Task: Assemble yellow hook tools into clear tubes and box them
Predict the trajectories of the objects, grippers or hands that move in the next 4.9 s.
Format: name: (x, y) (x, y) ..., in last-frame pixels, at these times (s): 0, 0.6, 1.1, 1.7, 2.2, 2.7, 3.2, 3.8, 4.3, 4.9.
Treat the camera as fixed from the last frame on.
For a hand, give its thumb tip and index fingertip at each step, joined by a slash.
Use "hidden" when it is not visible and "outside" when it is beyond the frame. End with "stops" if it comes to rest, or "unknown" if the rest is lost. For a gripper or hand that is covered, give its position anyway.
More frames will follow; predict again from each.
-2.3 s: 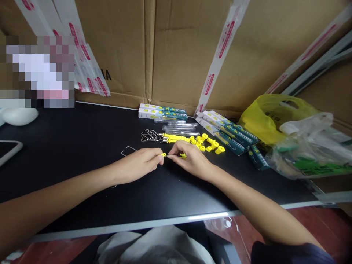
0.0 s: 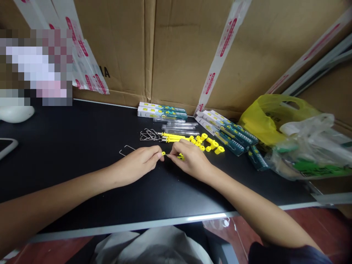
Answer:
left hand: (162, 154)/(161, 163) (162, 156)/(160, 164) (163, 156)/(157, 164) (163, 154)/(163, 158) (163, 154)/(161, 161) (164, 157)/(163, 167) (161, 159)/(158, 168) stops

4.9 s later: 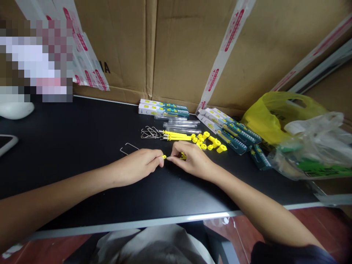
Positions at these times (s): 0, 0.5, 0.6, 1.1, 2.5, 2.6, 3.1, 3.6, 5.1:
yellow hook tool shaft with metal spring: (164, 157) (164, 157) (164, 157) (163, 155) (163, 155) (162, 155) (162, 149) (160, 152) (167, 165)
bent metal wire hook: hidden hidden hidden hidden hidden hidden (167, 154) hidden (177, 156)
left hand: (162, 158)/(160, 168) (161, 159)/(161, 168) (161, 159)/(161, 168) (162, 158)/(161, 167) (163, 157)/(158, 167) (164, 157)/(159, 166) (163, 150)/(164, 146) (171, 158)/(166, 158) (176, 167)/(161, 177)
right hand: (169, 157)/(176, 159) (168, 158)/(176, 160) (168, 159)/(176, 160) (168, 157)/(175, 159) (166, 156)/(174, 161) (167, 155)/(175, 161) (166, 155)/(172, 159) (167, 160)/(165, 143) (174, 144)/(184, 153)

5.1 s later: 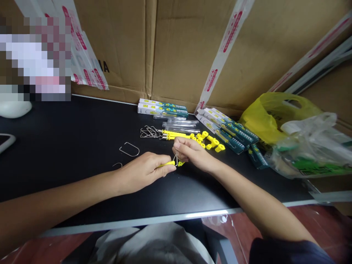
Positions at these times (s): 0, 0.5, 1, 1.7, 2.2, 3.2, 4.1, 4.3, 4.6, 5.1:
yellow hook tool shaft with metal spring: (167, 164) (166, 159) (164, 155) (161, 139) (159, 129) (146, 144) (149, 152) (149, 152) (148, 153) (157, 148)
bent metal wire hook: (176, 155) (175, 153) (175, 153) hidden hidden (143, 169) (143, 174) (143, 174) (143, 174) (139, 178)
left hand: (176, 166)/(161, 176) (169, 161)/(157, 167) (167, 158)/(155, 162) (163, 142)/(159, 118) (157, 123)/(153, 123) (158, 133)/(157, 130) (166, 138)/(160, 144) (166, 138)/(159, 143) (164, 139)/(159, 142) (165, 144)/(163, 149)
right hand: (173, 143)/(184, 152) (177, 141)/(186, 149) (177, 157)/(180, 159) (173, 141)/(175, 152) (172, 141)/(169, 153) (174, 166)/(180, 165) (203, 136)/(201, 136) (202, 136)/(200, 138) (199, 146)/(202, 146) (198, 144)/(200, 142)

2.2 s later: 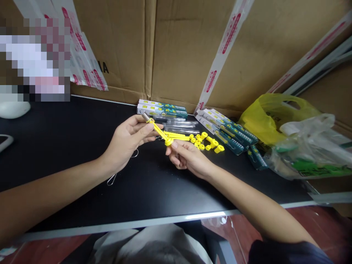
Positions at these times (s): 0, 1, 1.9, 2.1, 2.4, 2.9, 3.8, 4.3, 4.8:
yellow hook tool shaft with metal spring: (158, 131) (145, 145) (148, 153) (148, 153) (147, 154) (155, 149) (148, 162) (147, 163) (151, 159)
bent metal wire hook: hidden (142, 170) (141, 176) (142, 176) (142, 176) (138, 179) stops
flat yellow slotted connector: hidden hidden (198, 150) (198, 150) (199, 151) (197, 145) (174, 147) (177, 150) (178, 152)
left hand: (156, 124)/(152, 123) (157, 134)/(156, 131) (165, 139)/(159, 145) (165, 139)/(158, 144) (163, 140)/(158, 143) (164, 145)/(162, 150) (166, 149)/(159, 154) (165, 150)/(158, 155) (165, 153)/(158, 157)
right hand: (171, 142)/(168, 154) (173, 167)/(179, 166) (202, 136)/(200, 136) (201, 137)/(199, 139) (198, 146)/(201, 147) (197, 145)/(199, 143) (172, 149)/(177, 150) (172, 150)/(177, 151) (172, 152)/(177, 154)

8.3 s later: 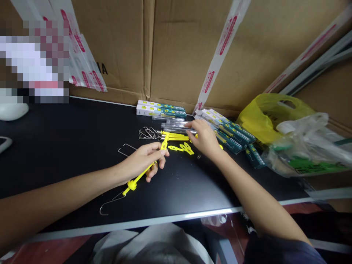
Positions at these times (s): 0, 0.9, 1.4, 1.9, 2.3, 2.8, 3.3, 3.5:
yellow hook tool shaft with metal spring: (144, 173) (142, 171) (142, 172) (151, 164) (153, 161) (156, 159) (170, 146) (176, 141)
bent metal wire hook: (107, 205) (109, 202) (109, 202) (121, 193) (135, 193) (143, 187) (153, 169) (158, 162)
flat yellow slotted connector: (164, 144) (170, 144) (171, 145) (174, 140) (177, 136) (184, 130) (198, 120) (204, 115)
clear plastic tube: (180, 127) (196, 112) (194, 120) (184, 128) (185, 128) (188, 125) (202, 114) (208, 109)
left hand: (169, 151)/(167, 156) (166, 150)/(165, 158) (168, 151)/(166, 159) (160, 156)/(164, 143) (165, 154)/(168, 135) (169, 151)/(166, 128) (170, 145)/(168, 145) (169, 146)/(167, 145)
right hand: (188, 131)/(185, 128) (192, 121)/(192, 113) (190, 124)/(191, 118) (181, 135)/(180, 128) (179, 137)/(175, 129) (173, 146)/(169, 136) (187, 131)/(184, 124) (193, 125)/(190, 118)

